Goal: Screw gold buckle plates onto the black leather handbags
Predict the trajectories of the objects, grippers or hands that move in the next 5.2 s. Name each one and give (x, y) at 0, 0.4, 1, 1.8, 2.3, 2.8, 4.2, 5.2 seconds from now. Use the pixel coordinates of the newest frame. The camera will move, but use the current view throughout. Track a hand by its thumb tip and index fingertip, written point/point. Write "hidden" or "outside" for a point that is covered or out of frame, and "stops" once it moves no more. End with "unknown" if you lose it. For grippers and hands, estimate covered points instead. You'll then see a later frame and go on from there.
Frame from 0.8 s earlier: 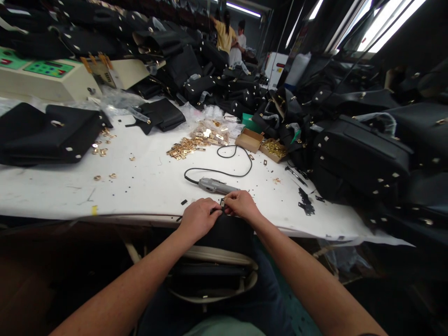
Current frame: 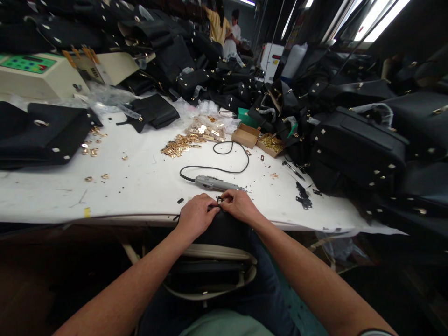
black handbag with beige trim: (213, 254) (211, 255) (210, 254) (210, 250) (214, 248) (219, 246) hidden (210, 251)
right hand: (223, 205)/(221, 201) (225, 205)/(221, 200) (226, 203)/(221, 199) (224, 196)/(222, 197) unknown

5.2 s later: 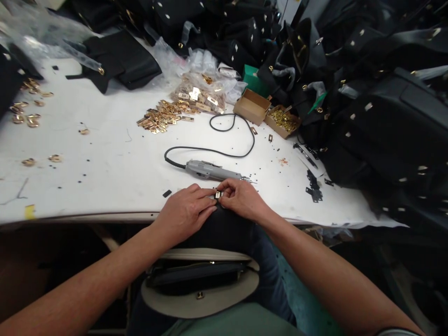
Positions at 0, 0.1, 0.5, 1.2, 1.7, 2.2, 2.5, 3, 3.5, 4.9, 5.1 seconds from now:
left hand: (213, 207)/(217, 206) (213, 207)/(217, 205) (214, 208)/(217, 207) (214, 207)/(214, 208) (214, 198)/(210, 201) (214, 199)/(207, 204) (215, 200)/(208, 204) (214, 200)/(209, 205) (211, 201)/(210, 205) stops

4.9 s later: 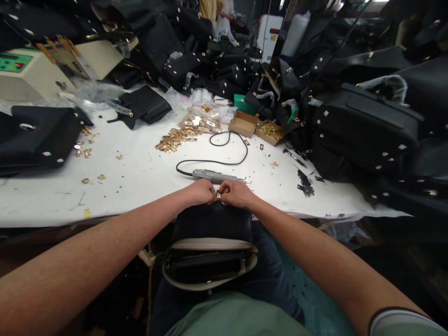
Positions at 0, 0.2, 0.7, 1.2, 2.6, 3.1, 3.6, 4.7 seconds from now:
black handbag with beige trim: (211, 245) (211, 244) (211, 244) (215, 227) (212, 243) stops
small rectangular metal backing plate: (262, 147) (262, 147) (262, 147) (262, 147) (265, 153) (263, 154) (243, 166) (219, 196)
left hand: (214, 201)/(213, 203) (213, 201)/(213, 203) (212, 200)/(212, 203) (216, 203)/(223, 198) (217, 206)/(221, 199) (217, 207)/(220, 199) (218, 207)/(221, 205) (216, 207)/(220, 201)
right hand: (221, 199)/(221, 195) (220, 198)/(221, 195) (221, 200)/(221, 196) (219, 200)/(217, 195) (265, 154)/(265, 155) (264, 155)/(263, 157) (246, 162)/(243, 159) (219, 190)/(212, 188)

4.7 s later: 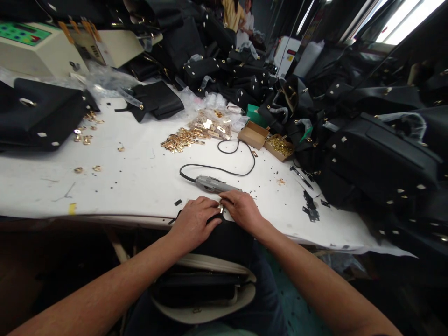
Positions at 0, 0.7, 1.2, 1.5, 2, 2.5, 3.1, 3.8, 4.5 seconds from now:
grey electric screwdriver: (218, 187) (218, 187) (218, 187) (218, 187) (244, 166) (310, 154) (306, 157) (264, 172) (242, 175)
black handbag with beige trim: (208, 266) (208, 266) (208, 268) (209, 261) (217, 241) (222, 241) (221, 241) (209, 266) (208, 267)
small rectangular metal backing plate: (222, 208) (222, 208) (222, 208) (222, 204) (225, 201) (227, 199) (227, 199) (223, 203) (222, 206)
right hand: (223, 202)/(216, 199) (225, 212)/(220, 197) (226, 212)/(221, 196) (228, 202)/(225, 192) (245, 176)/(242, 176) (298, 149)/(298, 155) (294, 151)/(295, 157) (255, 165)/(253, 171) (228, 170)/(230, 176)

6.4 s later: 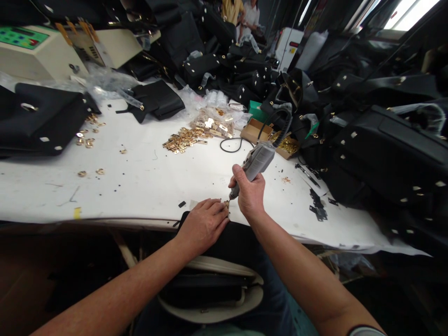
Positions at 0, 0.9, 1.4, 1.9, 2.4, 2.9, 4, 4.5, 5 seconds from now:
grey electric screwdriver: (253, 169) (238, 171) (237, 170) (254, 175) (250, 175) (254, 179) (253, 176) (242, 180) (235, 179)
right hand: (235, 166)/(235, 175) (221, 175)/(224, 186) (218, 176)/(224, 186) (237, 174)/(236, 187) (232, 174)/(232, 188) (237, 178)/(236, 193) (234, 176)/(233, 189) (221, 185)/(227, 197) (216, 186)/(223, 196)

